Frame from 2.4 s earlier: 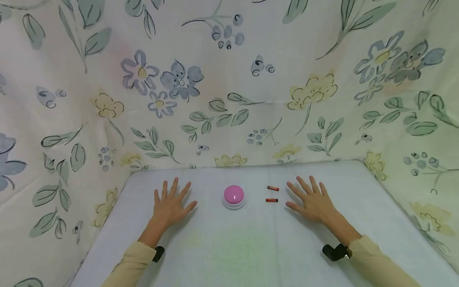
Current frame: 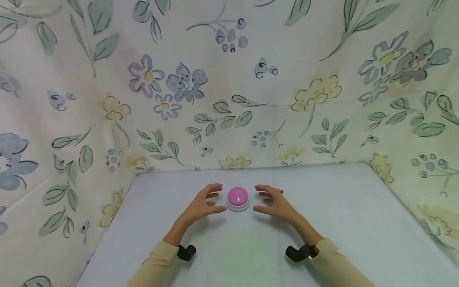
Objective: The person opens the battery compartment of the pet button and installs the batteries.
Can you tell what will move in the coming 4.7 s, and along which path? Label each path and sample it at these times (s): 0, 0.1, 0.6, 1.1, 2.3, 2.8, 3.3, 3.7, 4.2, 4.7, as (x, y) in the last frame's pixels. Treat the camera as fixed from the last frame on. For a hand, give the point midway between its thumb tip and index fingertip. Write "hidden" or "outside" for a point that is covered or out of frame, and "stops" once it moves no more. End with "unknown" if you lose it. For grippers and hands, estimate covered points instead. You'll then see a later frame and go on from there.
pink and white pet button: (237, 199) (237, 199) (237, 199) (238, 198) (241, 200) (242, 199) (244, 198) (245, 200) (249, 200) (249, 199)
left hand: (223, 197) (225, 196) (233, 197) (234, 199) (239, 199) (239, 198) (241, 196) (245, 200) (247, 198) (248, 197)
right hand: (255, 199) (251, 198) (243, 197) (241, 198) (246, 200) (248, 199) (250, 199) stops

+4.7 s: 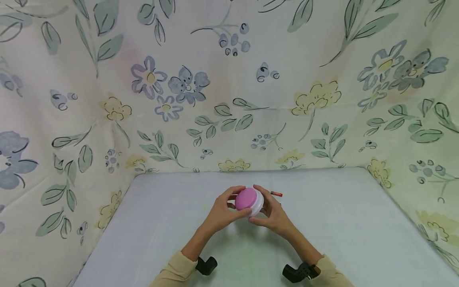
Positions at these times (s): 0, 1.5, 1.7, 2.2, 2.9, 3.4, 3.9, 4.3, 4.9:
pink and white pet button: (249, 202) (249, 203) (250, 204) (251, 206) (248, 215) stops
white battery cover: hidden hidden (253, 209) (251, 211) (246, 220) (248, 223) (249, 223) stops
left hand: (248, 200) (248, 200) (247, 202) (244, 207) (243, 219) (244, 221) (245, 221) stops
right hand: (251, 204) (251, 204) (251, 205) (253, 209) (253, 218) (254, 220) (252, 220) stops

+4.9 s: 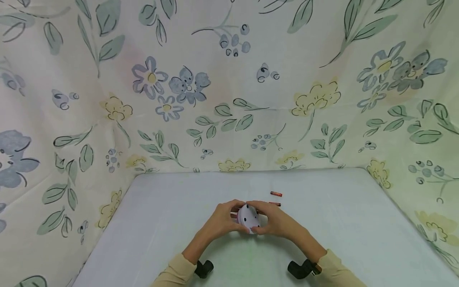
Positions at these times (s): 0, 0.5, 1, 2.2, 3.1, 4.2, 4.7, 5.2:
white battery cover: (252, 221) (255, 222) (255, 222) (277, 240) (277, 240) (281, 237) (283, 233) (284, 231)
right hand: (248, 218) (248, 219) (249, 218) (250, 217) (267, 213) (275, 239) (277, 237) (281, 234)

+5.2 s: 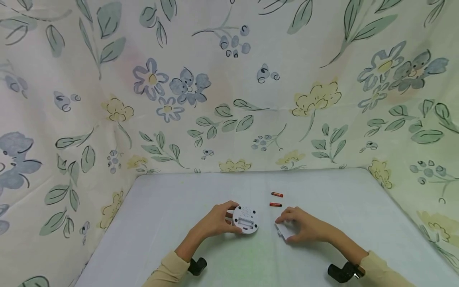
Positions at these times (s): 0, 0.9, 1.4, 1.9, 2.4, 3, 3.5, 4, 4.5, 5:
red and black battery: (278, 195) (278, 195) (278, 195) (278, 195) (278, 195) (277, 195) (279, 194) (281, 196) (262, 207) (251, 213)
right hand: (281, 234) (284, 234) (287, 235) (289, 213) (285, 198) (283, 198) (284, 198) (286, 201) (267, 211) (256, 215)

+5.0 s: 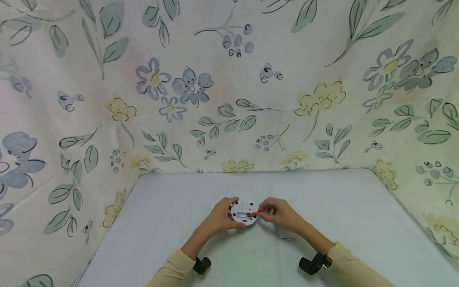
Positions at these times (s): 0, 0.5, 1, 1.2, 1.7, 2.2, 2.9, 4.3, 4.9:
red and black battery: (254, 214) (250, 215) (246, 215) stops
right hand: (258, 215) (255, 217) (252, 214) (252, 211) (250, 210) (249, 211) (271, 202) (278, 208) (277, 208)

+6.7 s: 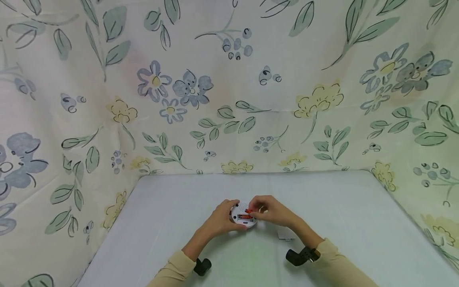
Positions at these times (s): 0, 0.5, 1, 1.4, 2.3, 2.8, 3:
red and black battery: (251, 210) (245, 213) (242, 219) stops
right hand: (249, 215) (242, 216) (240, 222) (240, 223) (244, 224) (240, 226) (241, 228)

